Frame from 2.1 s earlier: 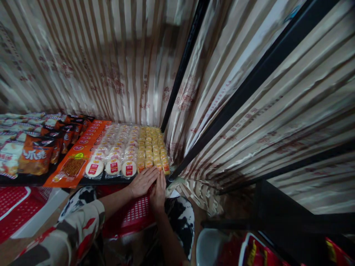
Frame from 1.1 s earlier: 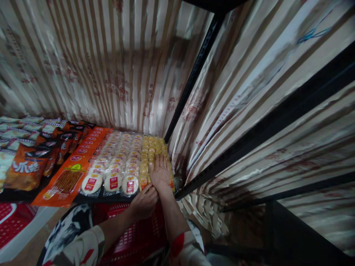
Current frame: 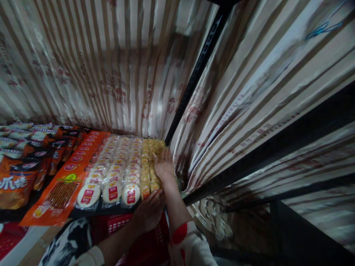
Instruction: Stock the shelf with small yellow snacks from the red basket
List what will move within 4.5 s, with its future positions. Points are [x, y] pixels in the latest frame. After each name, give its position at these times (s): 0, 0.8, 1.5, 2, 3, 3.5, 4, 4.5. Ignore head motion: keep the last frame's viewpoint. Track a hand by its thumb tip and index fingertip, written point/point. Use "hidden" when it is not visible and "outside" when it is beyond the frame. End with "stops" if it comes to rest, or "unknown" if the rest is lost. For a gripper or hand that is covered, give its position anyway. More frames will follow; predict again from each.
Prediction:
right hand: [156, 157]/[163, 151] [172, 183]/[176, 176] [177, 175]/[176, 171] [175, 172]/[172, 168] [169, 158]/[167, 160] [169, 154]/[167, 157] [167, 150]/[165, 151] [158, 203]/[159, 187]

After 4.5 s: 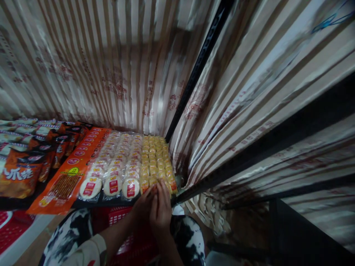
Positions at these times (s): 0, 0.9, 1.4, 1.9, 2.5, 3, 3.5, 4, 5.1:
left hand: [162, 206]/[167, 195] [156, 211]/[163, 197] [155, 209]/[163, 197] [154, 210]/[163, 198] [156, 211]/[164, 199] [157, 211]/[165, 198] [157, 211]/[166, 198] [158, 209]/[167, 198] [120, 162]/[121, 151]
right hand: [157, 195]/[158, 181] [159, 213]/[163, 197] [161, 211]/[162, 195] [162, 212]/[162, 196] [163, 201]/[171, 188] [162, 197]/[168, 186] [163, 195]/[170, 183] [164, 200]/[168, 186] [123, 153]/[128, 148]

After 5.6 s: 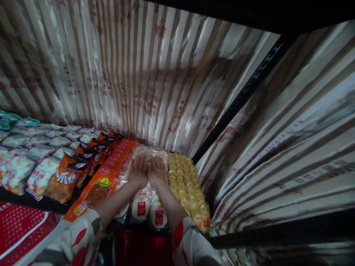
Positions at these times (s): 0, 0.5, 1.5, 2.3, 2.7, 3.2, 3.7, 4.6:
rows of small yellow snack packets: [186, 188] [186, 188] [182, 193] [180, 194] [181, 193] [183, 195] [186, 192] [185, 188]
left hand: [147, 172]/[148, 161] [146, 167]/[148, 156] [179, 176]/[178, 169] [179, 167]/[179, 162] [182, 178]/[180, 168] [183, 188]/[180, 176] [183, 252]/[189, 231] [186, 253]/[196, 234]
right hand: [150, 164]/[153, 159] [150, 158]/[153, 153] [186, 168]/[189, 162] [182, 163]/[184, 158] [188, 169]/[189, 163] [193, 184]/[194, 175] [194, 243]/[204, 227] [198, 231]/[207, 218]

